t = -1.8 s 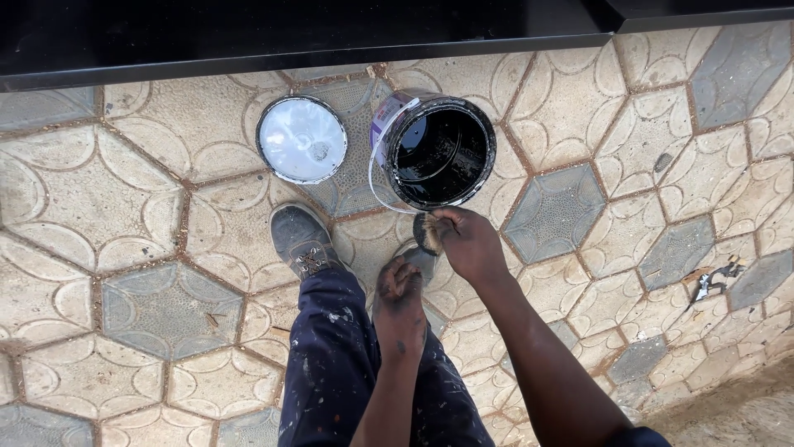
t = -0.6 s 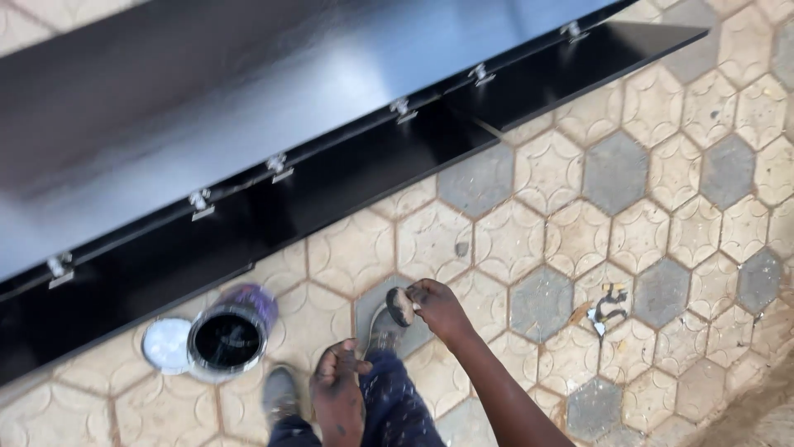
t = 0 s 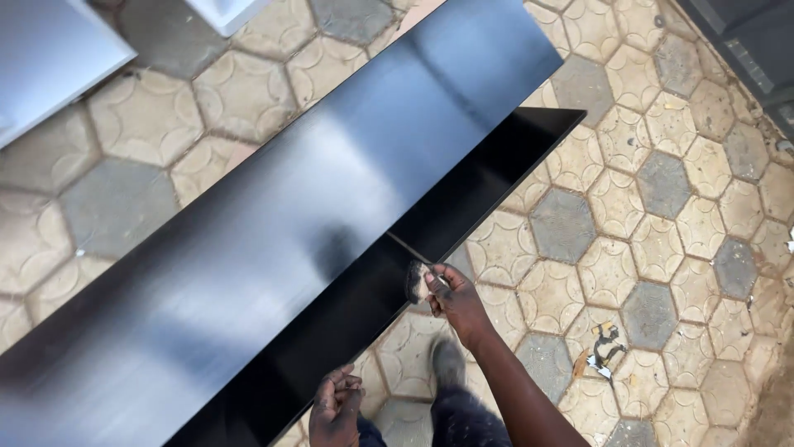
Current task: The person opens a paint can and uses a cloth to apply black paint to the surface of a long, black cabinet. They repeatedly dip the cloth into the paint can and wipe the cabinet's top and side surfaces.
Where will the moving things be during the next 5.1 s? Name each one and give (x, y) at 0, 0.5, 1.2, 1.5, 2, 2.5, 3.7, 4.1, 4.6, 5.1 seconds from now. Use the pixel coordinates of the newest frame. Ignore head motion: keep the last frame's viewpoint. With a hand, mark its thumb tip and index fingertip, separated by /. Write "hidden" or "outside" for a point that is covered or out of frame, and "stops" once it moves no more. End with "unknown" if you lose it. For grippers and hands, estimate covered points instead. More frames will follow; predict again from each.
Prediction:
paint-stained beige cloth pad: (418, 282) (529, 80) (519, 33) (471, 74) (346, 181) (214, 293) outside outside outside outside
left hand: (356, 382)/(350, 366) (483, 147)/(466, 147) (516, 116)/(495, 119) (488, 151)/(465, 153) (383, 287)/(352, 280) outside outside outside outside outside
right hand: (427, 275)/(428, 271) (534, 74)/(540, 76) (522, 29)/(521, 19) (470, 68)/(471, 57) (347, 182)/(343, 165) (217, 296)/(210, 269) outside outside outside outside

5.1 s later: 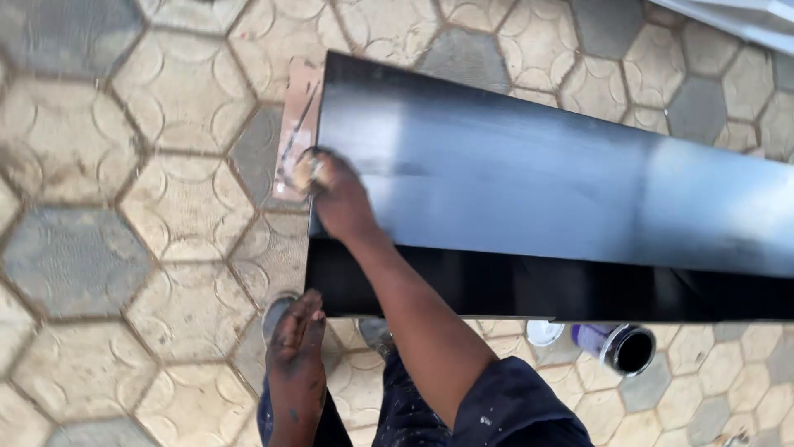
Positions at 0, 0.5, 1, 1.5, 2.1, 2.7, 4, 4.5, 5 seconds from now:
purple can of black paint: (615, 346) (615, 346) (615, 346) (615, 346) (615, 346) outside hidden hidden hidden
paint-stained beige cloth pad: (309, 170) (392, 305) (584, 400) outside (684, 425) outside hidden hidden hidden
left hand: (321, 318)/(316, 297) (362, 351)/(368, 341) (536, 410)/(522, 423) outside/(621, 441) (593, 370)/(572, 349) outside unknown
right hand: (313, 184)/(314, 154) (399, 307)/(405, 298) (592, 406)/(592, 406) outside (694, 438)/(678, 427) outside unknown

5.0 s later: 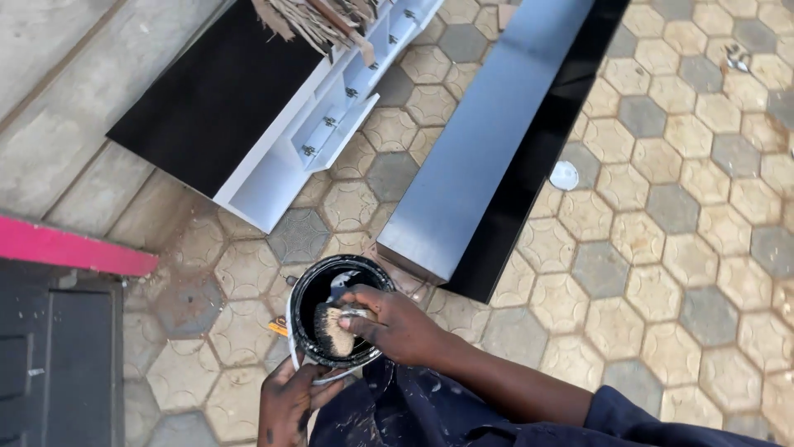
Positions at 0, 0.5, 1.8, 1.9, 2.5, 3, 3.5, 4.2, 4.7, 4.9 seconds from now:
purple can of black paint: (341, 310) (340, 206) (306, 89) (297, 78) (268, 50) (270, 50) (321, 48) (386, 39) (424, 35) (452, 37)
paint-stained beige cloth pad: (335, 328) (333, 205) (314, 112) (312, 112) (298, 110) (297, 96) (326, 91) (391, 106) (427, 88) (443, 69)
left hand: (321, 364)/(325, 347) (308, 227)/(309, 228) (271, 90)/(286, 100) (262, 78)/(279, 91) (234, 50)/(261, 68) (237, 48)/(263, 65) (288, 42)/(308, 62) (352, 35)/(366, 55) (395, 24)/(402, 46) (425, 24)/(428, 51)
right hand: (343, 317)/(342, 300) (344, 192)/(340, 203) (319, 117)/(322, 117) (316, 116)/(319, 117) (305, 107)/(312, 110) (304, 92)/(309, 97) (339, 87)/(338, 90) (398, 109)/(401, 115) (443, 85)/(440, 87) (453, 66)/(455, 73)

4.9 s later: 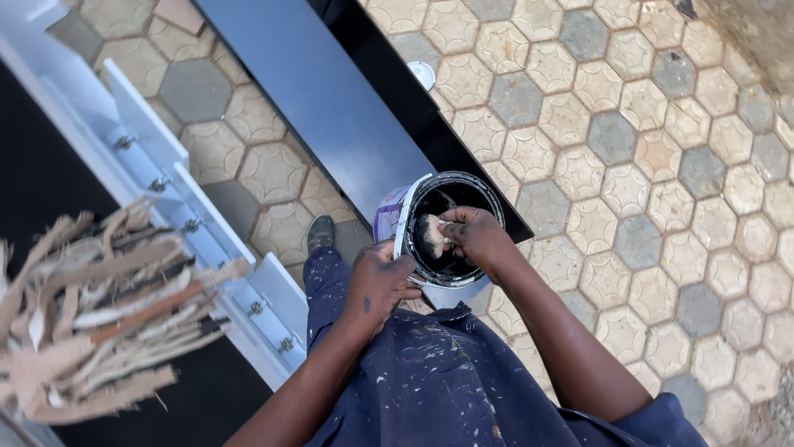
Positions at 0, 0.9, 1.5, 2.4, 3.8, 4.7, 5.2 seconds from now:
purple can of black paint: (440, 228) (388, 123) (408, 145) (420, 179) (318, 92) (326, 104) (354, 154)
paint-stained beige cloth pad: (432, 236) (384, 142) (391, 190) (401, 197) (281, 101) (298, 125) (353, 215)
left hand: (413, 259)/(402, 245) (342, 135)/(353, 137) (360, 146)/(370, 153) (371, 176)/(384, 172) (272, 54)/(306, 65) (294, 59)/(320, 68) (323, 114)/(338, 115)
right hand: (444, 229)/(438, 222) (406, 134)/(396, 129) (412, 197)/(404, 182) (404, 191)/(407, 187) (305, 111)/(301, 100) (318, 131)/(310, 125) (362, 223)/(355, 219)

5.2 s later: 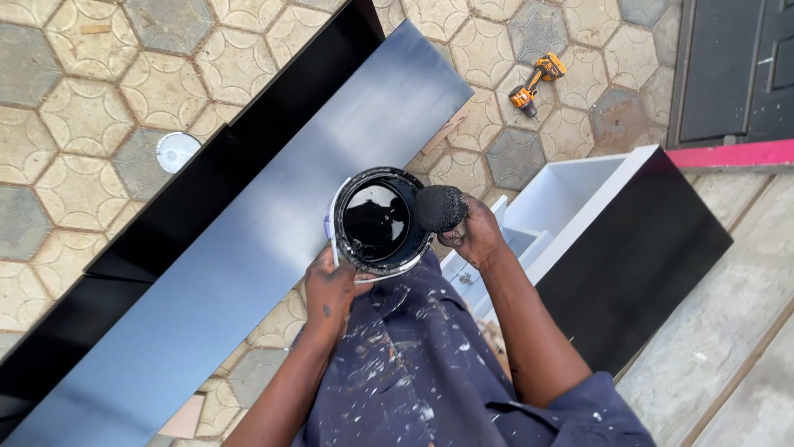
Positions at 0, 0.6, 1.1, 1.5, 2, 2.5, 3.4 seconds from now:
purple can of black paint: (378, 221) (418, 150) (410, 206) (399, 237) (366, 282) (312, 329) (237, 426)
paint-stained beige cloth pad: (442, 211) (478, 97) (464, 91) (433, 128) (378, 183) (321, 245) (236, 334)
left hand: (349, 264)/(330, 245) (402, 182)/(384, 189) (379, 241)/(380, 248) (382, 288)/(368, 270) (340, 333)/(360, 327) (315, 386)/(302, 377) outside
right hand: (450, 200)/(446, 208) (479, 98)/(484, 91) (465, 93)/(466, 87) (435, 129)/(435, 123) (380, 185)/(380, 177) (323, 246)/(326, 240) (236, 336)/(238, 325)

